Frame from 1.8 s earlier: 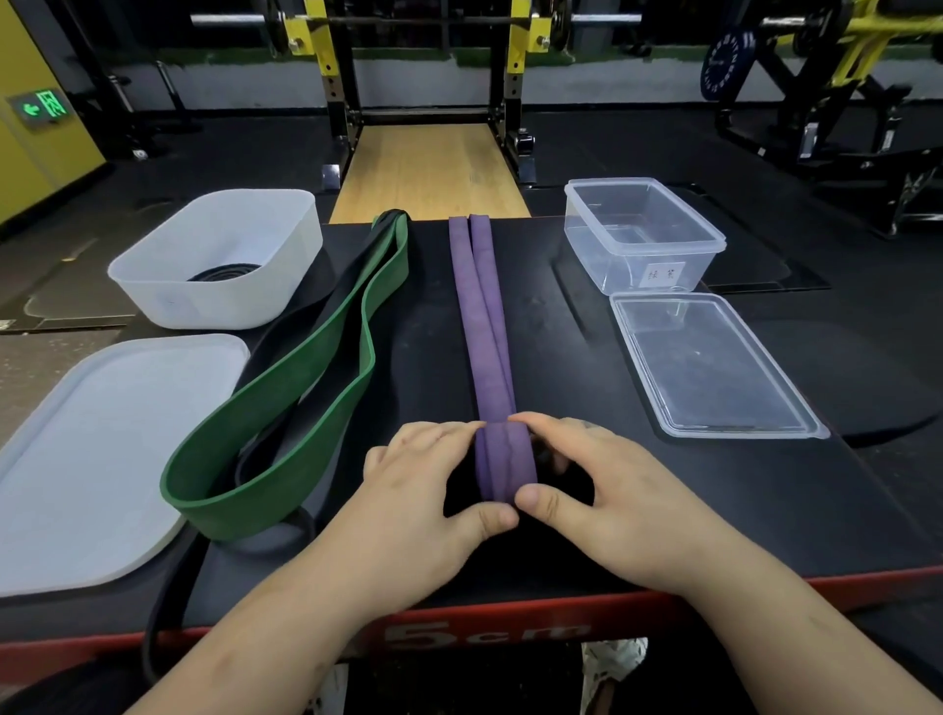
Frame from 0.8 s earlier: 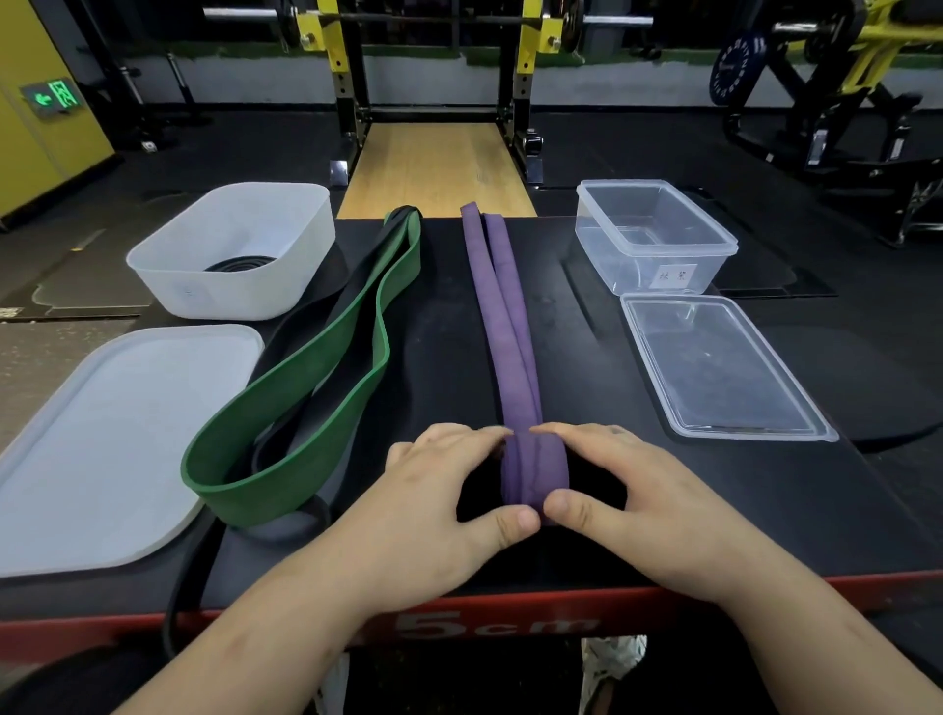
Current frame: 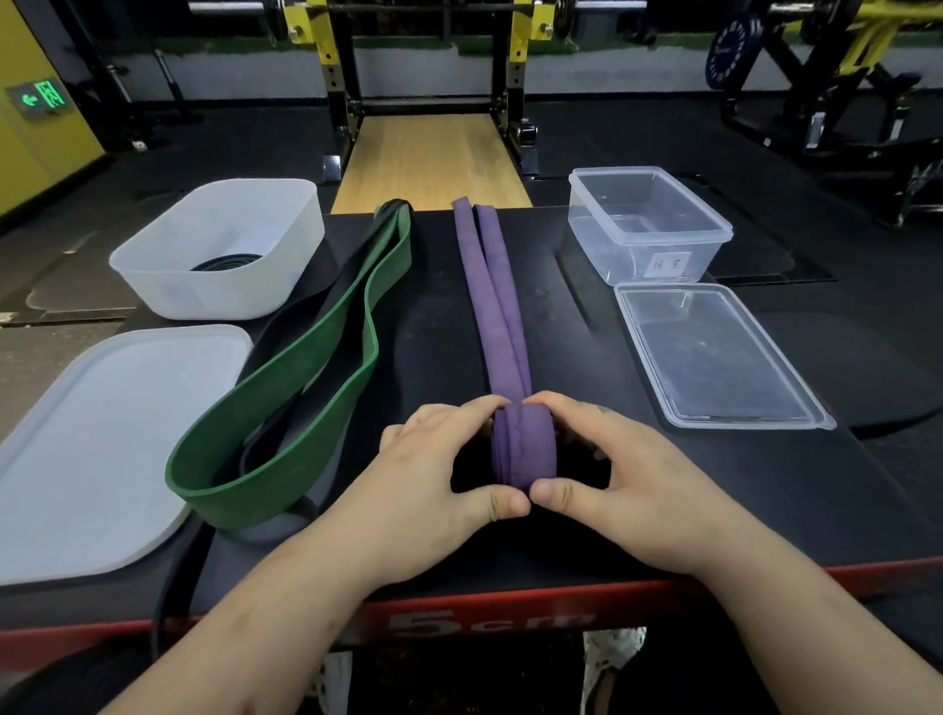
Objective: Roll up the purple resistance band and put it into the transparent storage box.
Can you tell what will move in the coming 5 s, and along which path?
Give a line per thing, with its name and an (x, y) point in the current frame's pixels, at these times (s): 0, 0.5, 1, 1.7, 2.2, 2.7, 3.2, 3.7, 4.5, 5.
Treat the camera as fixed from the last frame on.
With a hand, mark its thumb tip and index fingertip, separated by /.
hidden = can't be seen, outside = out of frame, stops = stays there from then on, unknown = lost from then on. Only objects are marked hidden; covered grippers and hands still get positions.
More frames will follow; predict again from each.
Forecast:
purple resistance band: (513, 383) (518, 388) (516, 374) (519, 394) (520, 393) (516, 402) (526, 388) stops
left hand: (528, 495)/(508, 383) (528, 487)/(512, 403) (532, 491)/(507, 380) (542, 514)/(519, 413) (545, 513)/(522, 415) (542, 510)/(517, 412) (545, 515)/(523, 412) (544, 516)/(520, 416) (542, 507)/(520, 416) (540, 509)/(516, 412)
right hand: (529, 491)/(523, 394) (544, 531)/(533, 405) (540, 476)/(531, 390) (550, 532)/(531, 420) (570, 406)/(543, 402) (507, 378)/(519, 387) (536, 360)/(552, 377) (539, 337)/(526, 296) (527, 342)/(511, 311) (529, 347)/(513, 316)

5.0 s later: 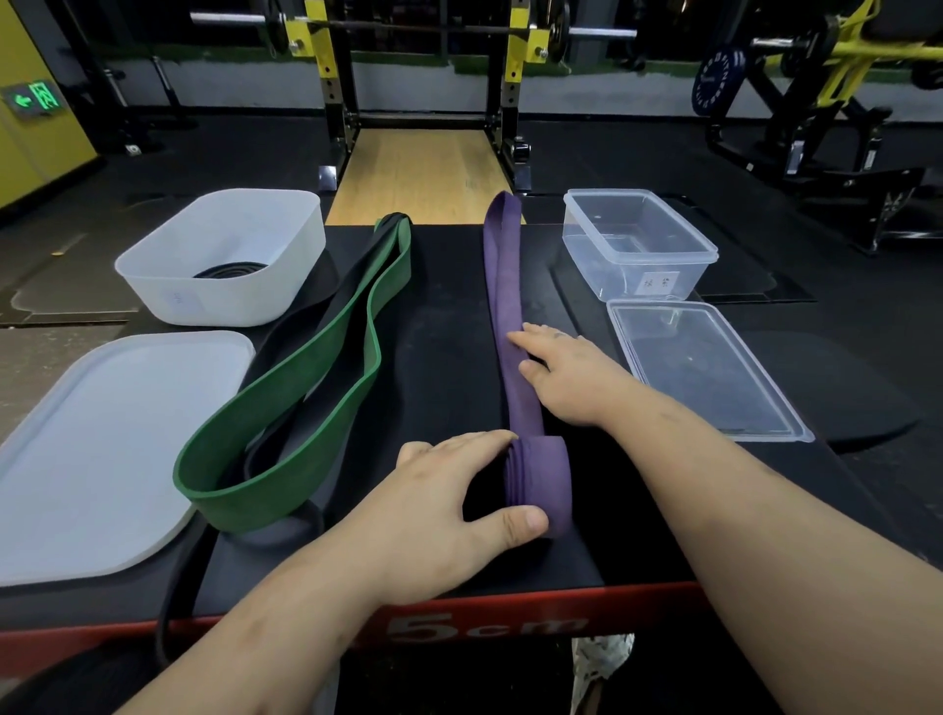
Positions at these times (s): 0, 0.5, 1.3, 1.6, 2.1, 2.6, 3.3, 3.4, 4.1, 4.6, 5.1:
purple resistance band: (523, 398) (519, 396) (530, 394) (532, 398) (534, 398) (533, 402) (536, 405) stops
left hand: (539, 514)/(515, 421) (539, 488)/(523, 430) (549, 538)/(527, 408) (552, 525)/(535, 410) (551, 527)/(539, 417) (546, 500)/(531, 411) (555, 517)/(549, 419) (553, 529)/(531, 405) (556, 527)/(530, 398) (556, 508)/(525, 399) (562, 520)/(526, 398)
right hand: (526, 359)/(511, 330) (580, 485)/(532, 397) (548, 515)/(539, 416) (556, 509)/(539, 418) (560, 496)/(542, 406) (557, 523)/(543, 410) (557, 527)/(545, 410) (554, 511)/(541, 412) (555, 504)/(545, 404) (557, 501)/(546, 392) (559, 501)/(543, 402)

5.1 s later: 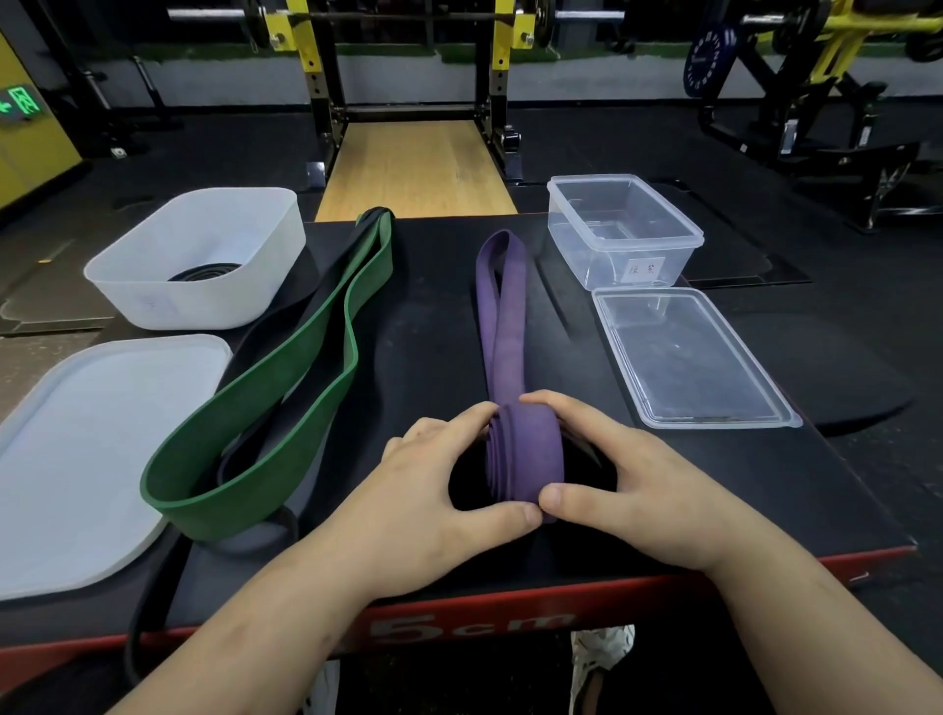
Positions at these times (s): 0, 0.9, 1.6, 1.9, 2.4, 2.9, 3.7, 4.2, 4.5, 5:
purple resistance band: (514, 407) (509, 412) (510, 409) (516, 422) (516, 420) (516, 422) (511, 428) (505, 431) (505, 434) (507, 439)
left hand: (538, 518)/(503, 393) (535, 512)/(509, 406) (538, 537)/(502, 389) (542, 533)/(513, 413) (540, 544)/(513, 398) (539, 542)/(514, 402) (537, 542)/(503, 405) (526, 548)/(504, 399) (528, 536)/(498, 409) (532, 552)/(503, 401)
right hand: (535, 498)/(519, 396) (530, 533)/(509, 408) (535, 517)/(521, 403) (543, 532)/(523, 406) (539, 513)/(518, 413) (536, 513)/(520, 403) (531, 525)/(516, 392) (527, 513)/(505, 396) (528, 536)/(507, 404) (529, 522)/(510, 405)

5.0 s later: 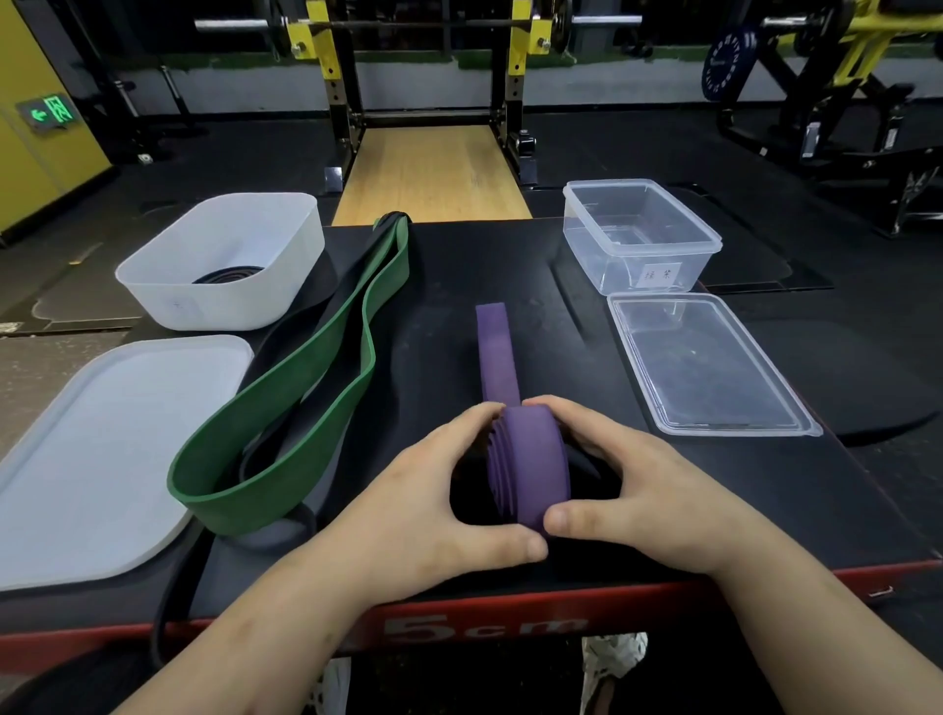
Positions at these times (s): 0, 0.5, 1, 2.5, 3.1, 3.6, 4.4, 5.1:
purple resistance band: (522, 441) (521, 447) (519, 449) (517, 444) (495, 416) (497, 408) (508, 465) (510, 458)
left hand: (545, 554)/(518, 403) (540, 547)/(512, 399) (534, 536)/(511, 402) (540, 532)/(510, 387) (510, 450)/(498, 388) (500, 467)/(478, 374) (501, 546)/(473, 372) (487, 527)/(506, 377)
right hand: (542, 525)/(525, 408) (537, 500)/(518, 408) (534, 523)/(520, 387) (527, 478)/(512, 391) (500, 391)/(495, 429) (523, 398)/(492, 396) (568, 512)/(518, 408) (544, 536)/(502, 385)

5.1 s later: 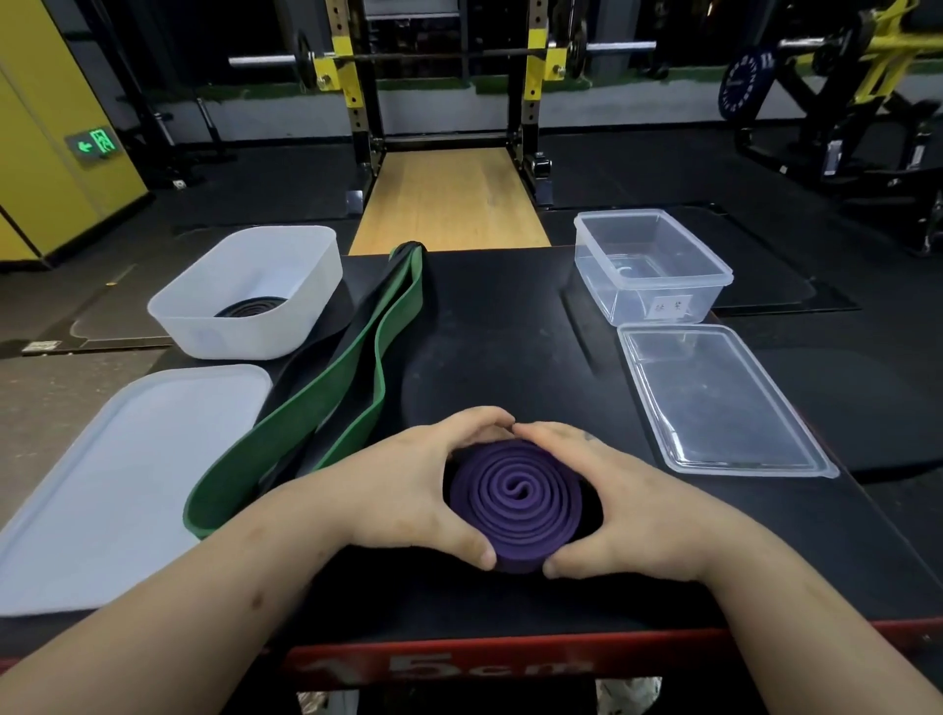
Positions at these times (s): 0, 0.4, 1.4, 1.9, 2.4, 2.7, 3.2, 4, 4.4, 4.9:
purple resistance band: (516, 498) (515, 508) (659, 208) (637, 247) (633, 264) (640, 264) (637, 268) (650, 287) stops
left hand: (491, 568)/(512, 415) (495, 555)/(496, 430) (609, 242)/(599, 197) (623, 277)/(630, 281) (608, 275)/(622, 288) (610, 278)/(621, 292) (621, 281)/(632, 283) (621, 278)/(629, 285) (613, 282)/(624, 289) (627, 279)/(637, 278)
right hand: (548, 580)/(509, 423) (534, 585)/(496, 427) (642, 245)/(648, 194) (625, 260)/(656, 253) (619, 277)/(645, 281) (627, 285)/(672, 286) (619, 285)/(657, 276) (693, 277)/(677, 284) (693, 271)/(681, 261) (703, 249)/(689, 238)

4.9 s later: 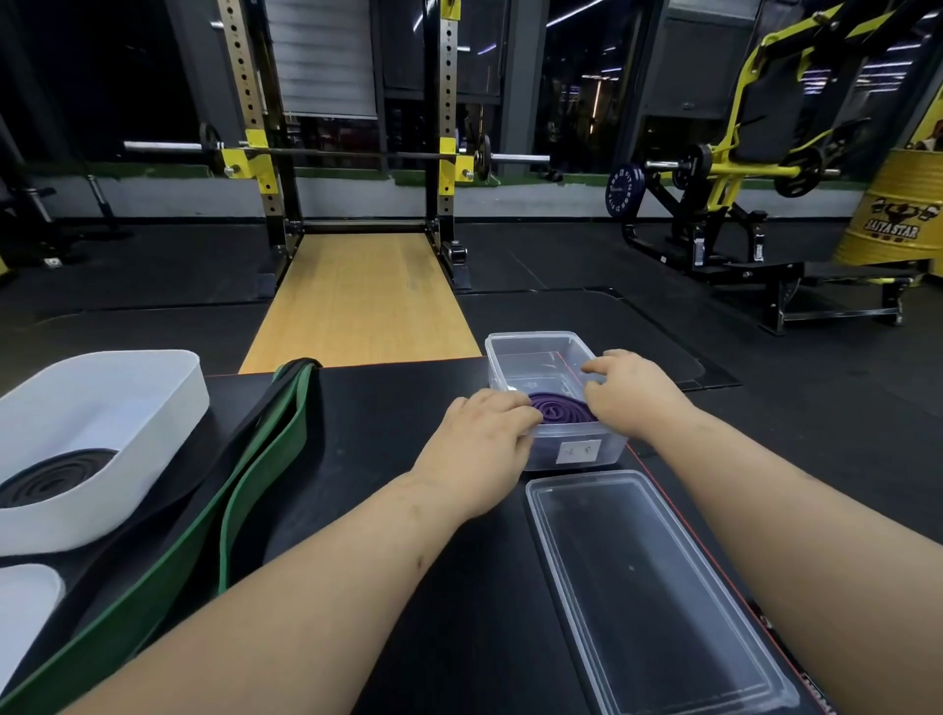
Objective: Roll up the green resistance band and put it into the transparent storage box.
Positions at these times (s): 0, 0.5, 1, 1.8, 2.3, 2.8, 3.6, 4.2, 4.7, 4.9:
green resistance band: (228, 501) (228, 501) (228, 501) (184, 610) (240, 584) (318, 581) (408, 534) (372, 591) (379, 578) (383, 598)
left hand: (527, 423)/(539, 417) (349, 460)/(364, 421) outside outside outside outside outside (322, 677)/(328, 691) (346, 681)/(322, 665) (334, 668)/(313, 667)
right hand: (601, 381)/(587, 365) (441, 438)/(430, 400) outside outside outside outside (430, 697)/(416, 698) outside (330, 542)/(321, 501) (325, 539)/(316, 507)

